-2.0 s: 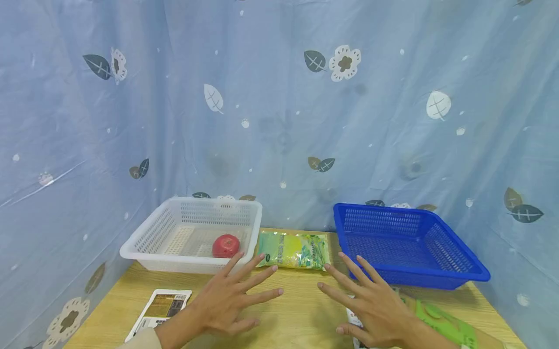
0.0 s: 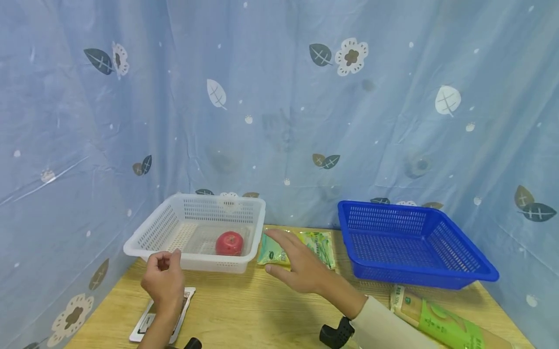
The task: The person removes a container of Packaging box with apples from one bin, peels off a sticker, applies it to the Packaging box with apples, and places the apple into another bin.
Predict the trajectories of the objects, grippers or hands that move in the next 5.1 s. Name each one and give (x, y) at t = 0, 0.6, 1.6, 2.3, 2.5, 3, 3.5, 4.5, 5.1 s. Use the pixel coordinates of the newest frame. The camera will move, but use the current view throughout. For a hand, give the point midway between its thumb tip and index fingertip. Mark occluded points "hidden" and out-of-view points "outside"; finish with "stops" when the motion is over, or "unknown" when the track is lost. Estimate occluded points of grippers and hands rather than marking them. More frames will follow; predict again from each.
clear plastic box with a red apple: (219, 241) (219, 241) (219, 242) (218, 241) (217, 241) (213, 240) (210, 241) (225, 224) (264, 235)
left hand: (173, 255) (143, 259) (144, 258) (148, 258) stops
right hand: (264, 249) (240, 230) (229, 224) (236, 232) (234, 237) (229, 232) (231, 228) (253, 214) (293, 221)

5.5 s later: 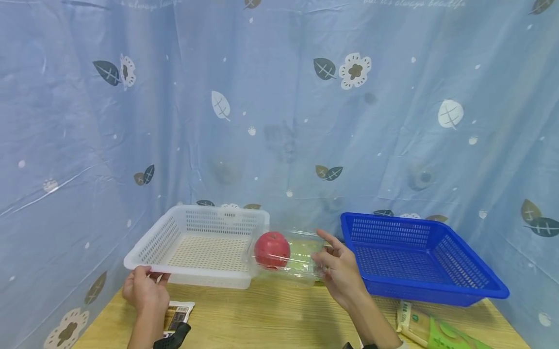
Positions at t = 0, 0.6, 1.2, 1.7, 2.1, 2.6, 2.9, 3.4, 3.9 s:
clear plastic box with a red apple: (286, 255) (302, 272) (305, 295) (303, 309) stops
white fruit label sticker: (367, 331) (367, 331) (367, 331) (367, 331) (367, 331) (367, 331) (367, 331) (367, 331) (365, 320)
left hand: (145, 267) (144, 267) (144, 267) (143, 268) (144, 267) (146, 270) (171, 277) (242, 291) (274, 294)
right hand: (316, 243) (335, 265) (337, 286) (335, 299) (336, 299) (353, 295) (366, 302) (365, 319) (366, 326)

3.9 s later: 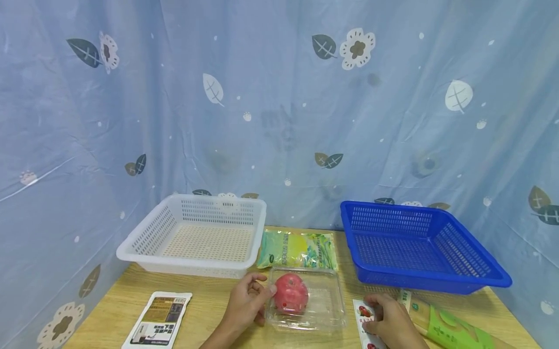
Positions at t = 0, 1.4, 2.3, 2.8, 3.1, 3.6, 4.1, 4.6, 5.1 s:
white fruit label sticker: (364, 316) (367, 321) (370, 315) (361, 293) (336, 284) (312, 285) (305, 290) stops
right hand: (365, 316) (365, 315) (370, 302) (361, 282) (336, 275) (312, 277) (303, 286) (302, 291) (303, 295)

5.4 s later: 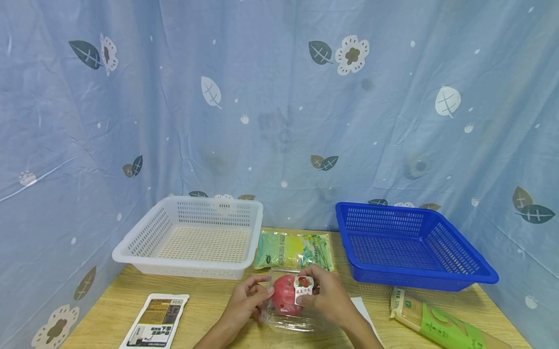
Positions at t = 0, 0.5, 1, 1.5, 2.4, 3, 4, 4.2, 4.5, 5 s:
clear plastic box with a red apple: (300, 301) (301, 300) (301, 300) (302, 299) (302, 301) (304, 301) (303, 299) (304, 298) (312, 287) (325, 255)
white fruit label sticker: (303, 290) (304, 290) (304, 293) (304, 291) (304, 290) (305, 290) (304, 288) (305, 287) (311, 278) (325, 245)
left hand: (273, 286) (273, 286) (273, 286) (273, 286) (274, 286) (275, 292) (275, 289) (276, 289) (281, 280) (295, 248)
right hand: (299, 293) (300, 293) (304, 281) (310, 278) (317, 277) (391, 247) (461, 279) stops

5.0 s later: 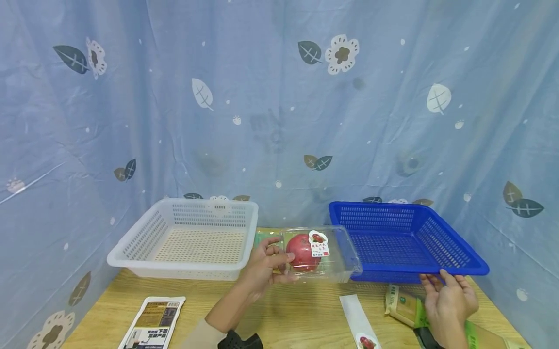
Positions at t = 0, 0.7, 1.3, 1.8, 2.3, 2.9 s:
clear plastic box with a red apple: (319, 254) (349, 226) (379, 225) (379, 239) (374, 244) (377, 248)
white fruit label sticker: (319, 243) (348, 215) (380, 216) (382, 230) (383, 240) (377, 243)
left hand: (289, 247) (321, 221) (355, 220) (361, 228) (367, 237) (360, 246)

